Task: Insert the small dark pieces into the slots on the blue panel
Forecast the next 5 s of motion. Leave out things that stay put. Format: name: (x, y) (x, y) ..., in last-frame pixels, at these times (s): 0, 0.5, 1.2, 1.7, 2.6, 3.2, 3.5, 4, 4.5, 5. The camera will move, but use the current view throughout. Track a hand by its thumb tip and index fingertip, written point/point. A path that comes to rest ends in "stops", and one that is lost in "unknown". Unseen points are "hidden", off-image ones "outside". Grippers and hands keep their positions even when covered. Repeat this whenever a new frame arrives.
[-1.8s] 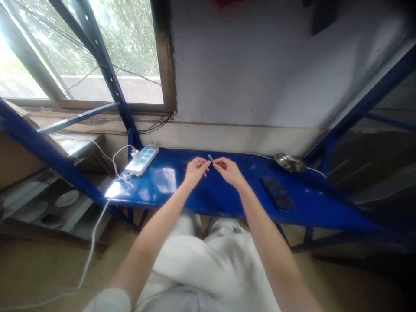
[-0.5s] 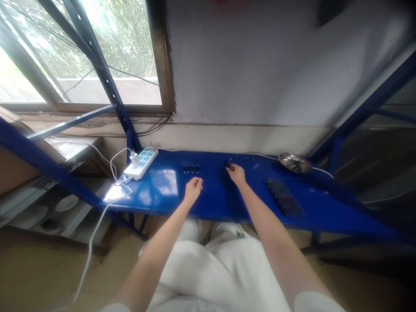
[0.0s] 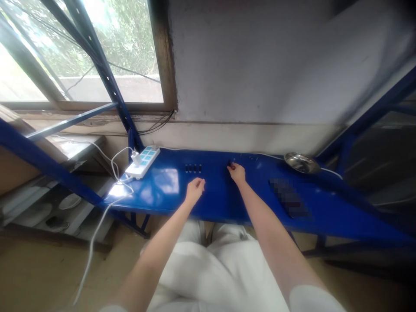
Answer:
small dark piece: (200, 168) (200, 168) (200, 168) (200, 168) (201, 167) (216, 164) (217, 168) (213, 168) (216, 165) (212, 166)
left hand: (204, 181)/(205, 186) (204, 181)/(205, 185) (203, 181)/(204, 181) (202, 161)/(205, 158) (201, 166)/(200, 167) (212, 161)/(214, 161) (212, 165)/(214, 164) (207, 163)/(207, 165) (201, 162)/(201, 164) (210, 166)/(210, 168)
right hand: (229, 167)/(229, 168) (231, 170)/(231, 168) (231, 171)/(232, 169) (230, 173)/(229, 170) (225, 178)/(222, 174) (224, 173)/(221, 172) (226, 164)/(219, 175) (216, 165)/(217, 168) (221, 169)/(220, 169) (213, 172)/(212, 172)

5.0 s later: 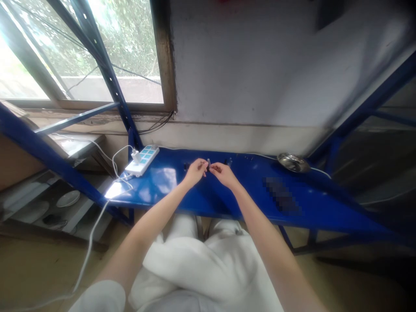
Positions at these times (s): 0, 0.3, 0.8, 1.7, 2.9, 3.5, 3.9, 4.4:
small dark piece: (209, 163) (211, 168) (226, 169) (226, 169) (230, 170) stops
left hand: (208, 163)/(207, 165) (209, 166)/(210, 165) (202, 177)/(204, 177) (202, 180)/(203, 179) (202, 180)/(204, 181) (202, 179)/(204, 178) (199, 173)/(193, 160) (195, 169)/(195, 165)
right hand: (210, 169)/(209, 169) (208, 171)/(209, 173) (226, 170)/(228, 173) (225, 171)/(226, 172) (232, 173)/(231, 174) (218, 177)/(215, 176) stops

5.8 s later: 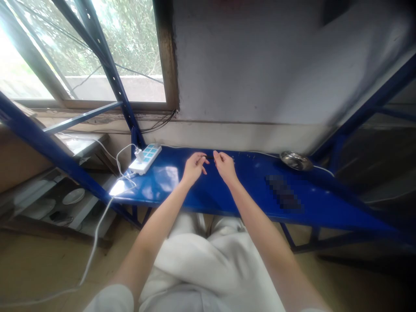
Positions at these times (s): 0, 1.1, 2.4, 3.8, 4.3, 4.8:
small dark piece: (211, 159) (212, 158) (230, 170) stops
left hand: (205, 158)/(205, 157) (198, 153)/(197, 164) (206, 177)/(206, 179) (205, 179)/(206, 180) (195, 147)/(194, 144) (192, 163)/(192, 161)
right hand: (214, 152)/(217, 164) (217, 160)/(215, 161) (229, 171)/(230, 173) (231, 174)/(233, 173) (224, 175)/(226, 175) (212, 175)/(211, 175)

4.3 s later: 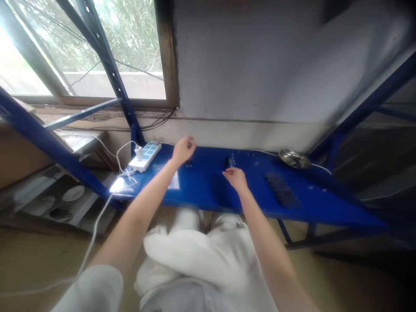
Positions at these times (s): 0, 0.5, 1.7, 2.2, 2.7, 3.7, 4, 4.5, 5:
small dark piece: (190, 162) (190, 161) (211, 159) (210, 159) (210, 160) (208, 160) (209, 160) (219, 165) (226, 170)
left hand: (195, 144)/(194, 142) (191, 161)/(191, 158) (208, 153)/(207, 160) (205, 155)/(204, 161) (205, 154)/(201, 165) (206, 156)/(204, 158) (212, 163)/(210, 160) (223, 167)/(220, 165) (227, 171)/(225, 170)
right hand: (223, 173)/(225, 172) (211, 172)/(211, 173) (224, 152)/(220, 167) (216, 153)/(216, 164) (215, 155)/(217, 166) (217, 164)/(215, 164) (216, 167)/(214, 167) (238, 169)/(239, 170) (233, 173)/(234, 174)

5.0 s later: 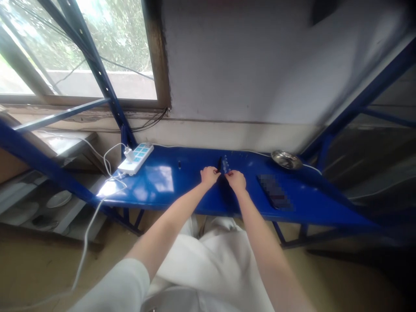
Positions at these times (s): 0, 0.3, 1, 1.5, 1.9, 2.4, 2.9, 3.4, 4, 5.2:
small dark piece: (179, 165) (179, 165) (179, 165) (178, 165) (178, 165) (192, 157) (202, 163) (204, 163) (198, 164) (189, 159)
left hand: (220, 173)/(218, 172) (219, 173)/(217, 174) (221, 175)/(217, 175) (188, 154)/(187, 151) (181, 164)/(180, 164) (187, 157)/(188, 154) (197, 163)/(199, 159) (199, 163)/(200, 163) (192, 157)/(195, 171) (191, 156)/(190, 156)
right hand: (226, 175)/(227, 176) (226, 175)/(227, 176) (226, 176)/(227, 176) (226, 174)/(227, 174) (216, 171)/(216, 172) (214, 161)/(211, 166) (212, 159)/(208, 170) (212, 160)/(208, 171) (209, 161)/(205, 170) (207, 166)/(207, 167)

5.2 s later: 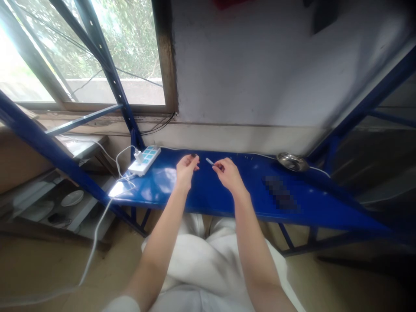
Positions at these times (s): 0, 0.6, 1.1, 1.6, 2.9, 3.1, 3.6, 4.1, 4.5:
small dark piece: (197, 159) (224, 173) (226, 179) (226, 179) (210, 162) (209, 162) (211, 164) (209, 165) (207, 165)
left hand: (199, 157)/(197, 158) (227, 176)/(225, 175) (225, 179)/(224, 179) (224, 180)/(222, 175) (207, 161)/(206, 161) (206, 161)/(206, 161) (208, 166)/(213, 160) (209, 164)/(209, 163) (209, 167)/(207, 167)
right hand: (214, 166)/(214, 168) (236, 175)/(237, 177) (232, 181)/(233, 182) (231, 182)/(233, 182) (216, 170)/(216, 172) (216, 169)/(215, 171) (213, 169)/(214, 171) (211, 170)/(211, 171) (208, 169)/(210, 171)

